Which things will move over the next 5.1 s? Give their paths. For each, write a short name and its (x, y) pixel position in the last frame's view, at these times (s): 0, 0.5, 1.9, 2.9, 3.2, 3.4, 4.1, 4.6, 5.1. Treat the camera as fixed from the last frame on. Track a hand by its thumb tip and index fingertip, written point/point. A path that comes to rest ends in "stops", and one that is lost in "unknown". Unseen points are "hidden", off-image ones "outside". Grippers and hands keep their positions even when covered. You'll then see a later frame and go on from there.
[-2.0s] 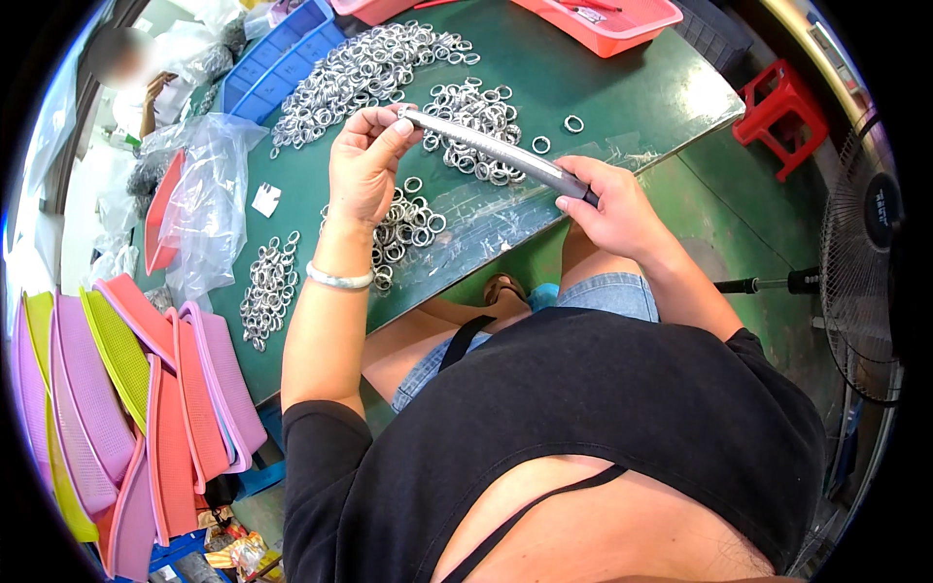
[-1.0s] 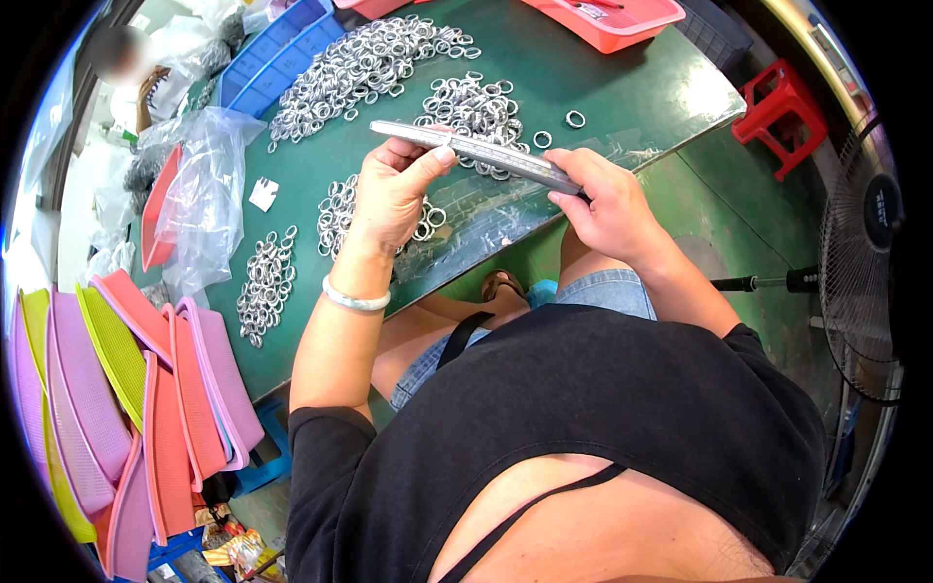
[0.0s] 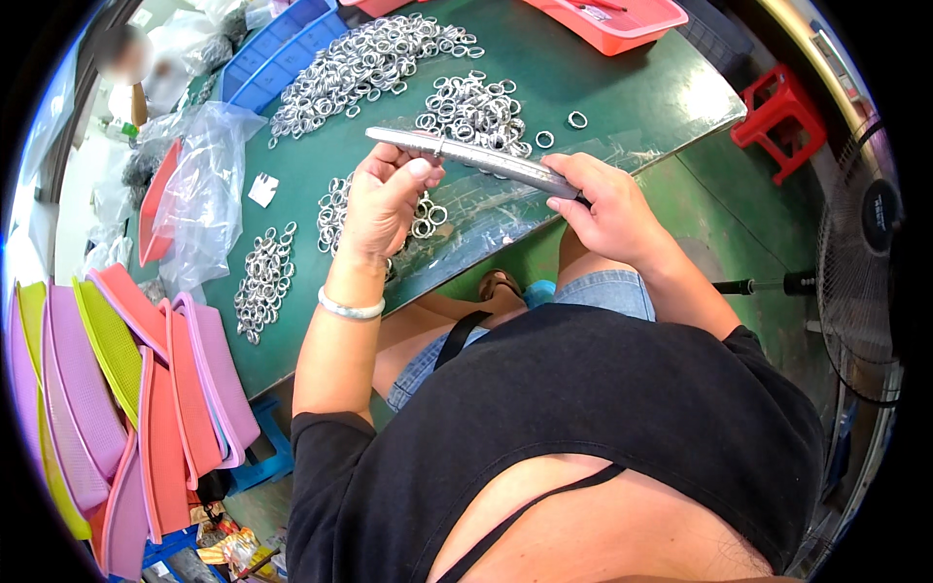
tapered metal ring-sizing mandrel: (478, 157) (477, 161) (477, 105) (460, 129) (463, 134) (454, 127) (436, 145) (447, 164) (502, 116)
silver ring: hidden hidden (431, 135) (365, 85) (372, 88) (414, 111) (404, 136) (272, 147) hidden
left hand: (424, 165)/(430, 142) (438, 165)/(438, 145) (432, 148)/(427, 127) (353, 80)/(372, 68) (367, 93)/(382, 82) (398, 113)/(410, 98) (398, 149)/(409, 124) (273, 161)/(276, 148) (324, 168)/(319, 147)
right hand: (556, 204)/(548, 166) (559, 204)/(552, 168) (526, 174)/(509, 151) (518, 187)/(500, 165) (518, 188)/(504, 163) (520, 185)/(513, 149) (520, 194)/(512, 155) (529, 207)/(520, 167) (558, 176)/(557, 140)

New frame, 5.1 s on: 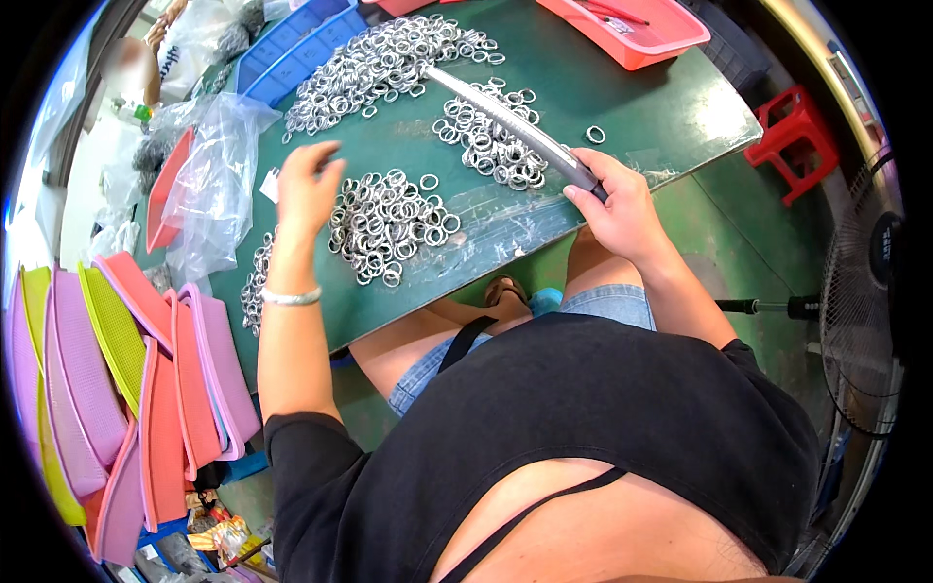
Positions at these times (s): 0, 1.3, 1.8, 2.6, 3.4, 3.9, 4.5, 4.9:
tapered metal ring-sizing mandrel: (519, 127) (493, 145) (478, 155) (427, 187) (524, 130) (519, 139) (503, 153) (489, 161)
silver ring: hidden (466, 133) (448, 144) (394, 178) hidden hidden hidden hidden
silver ring: hidden hidden hidden hidden hidden (422, 121) (429, 120) (443, 148)
left hand: (337, 169)/(333, 147) (461, 138)/(467, 130) (440, 152)/(446, 136) (384, 183)/(388, 173) (340, 177)/(332, 157) (423, 126)/(418, 122) (413, 113)/(404, 107) (433, 147)/(438, 148)
right hand: (572, 191)/(573, 154) (565, 200)/(561, 161) (559, 205)/(552, 166) (526, 236)/(514, 192) (580, 196)/(579, 158) (576, 202)/(573, 164) (571, 209)/(568, 173) (569, 210)/(565, 172)

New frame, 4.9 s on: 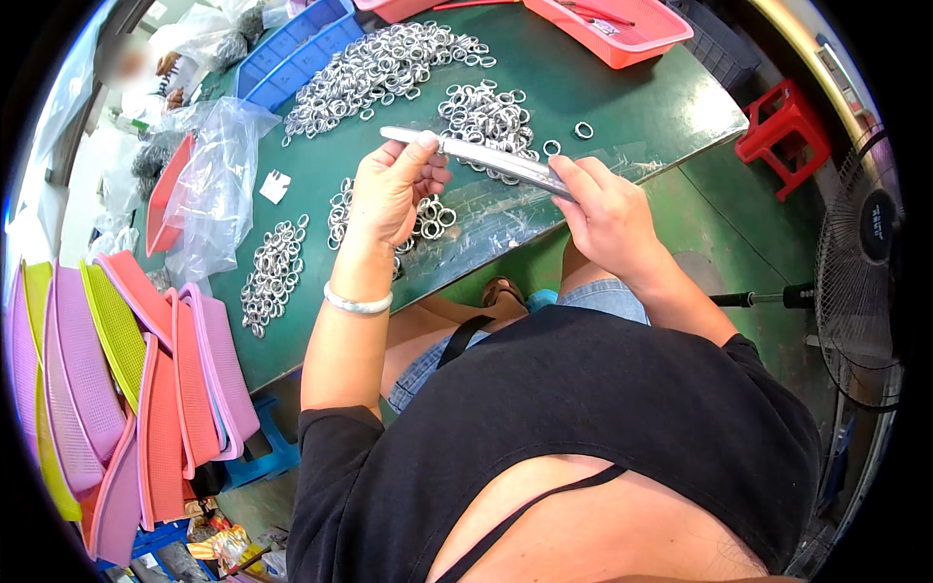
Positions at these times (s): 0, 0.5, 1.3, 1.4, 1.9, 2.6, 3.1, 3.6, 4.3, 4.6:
tapered metal ring-sizing mandrel: (484, 156) (462, 187) (439, 225) (437, 230) (443, 230) (539, 179) (547, 177) (535, 187) (507, 218) (500, 219)
silver ring: (440, 144) (432, 178) (408, 221) (408, 227) (378, 220) hidden hidden hidden hidden hidden
silver ring: hidden hidden hidden hidden hidden hidden (437, 116) (443, 132) (470, 208) (468, 210)
left hand: (430, 143)/(435, 145) (428, 189)/(414, 152) (410, 239)/(414, 204) (409, 241)/(413, 206) (376, 223)/(378, 208) (453, 161)/(440, 149) (426, 117)/(439, 116) (433, 134)/(441, 126) (467, 221)/(470, 191) (465, 223)/(468, 193)
right hand: (562, 202)/(556, 165) (541, 231)/(529, 193) (525, 264)/(509, 225) (525, 264)/(509, 226) (531, 268)/(516, 231) (585, 241)/(583, 208) (590, 237)/(588, 204) (588, 249)/(586, 211) (579, 261)/(573, 224) (576, 263)/(569, 227)

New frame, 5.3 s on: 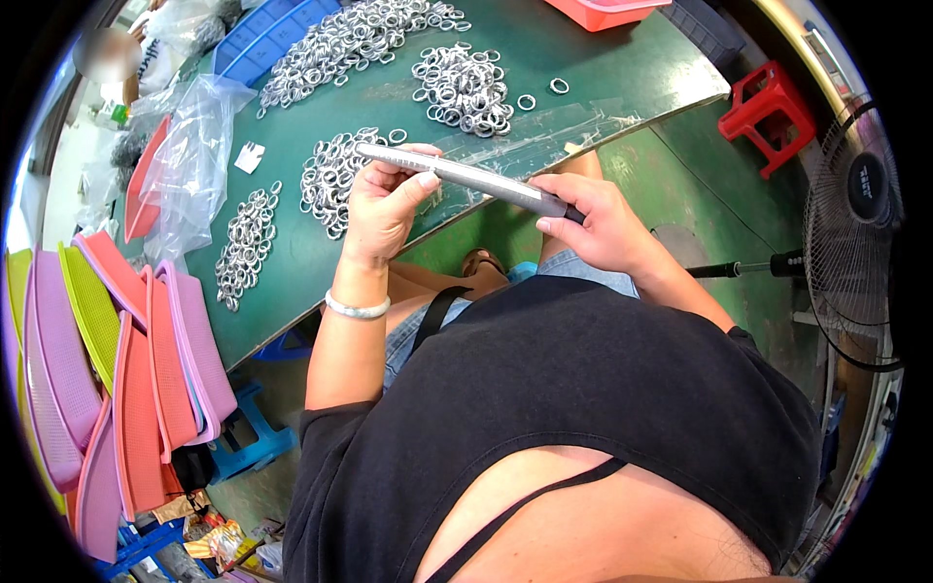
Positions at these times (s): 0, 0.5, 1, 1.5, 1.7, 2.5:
tapered metal ring-sizing mandrel: (471, 178) (470, 182) (465, 181) (474, 177) (492, 165) (537, 132)
silver ring: (433, 165) (423, 166) (424, 173) (334, 155) (268, 180) hidden
left hand: (428, 179)/(430, 154) (417, 184)/(420, 153) (428, 202)/(430, 150) (338, 165)/(335, 149) (276, 182)/(264, 175) (428, 118)/(420, 112)
right hand: (544, 225)/(535, 189) (545, 234)/(530, 199) (545, 226)/(532, 188) (551, 217)/(540, 180) (561, 211)/(552, 174) (586, 193)/(581, 157)

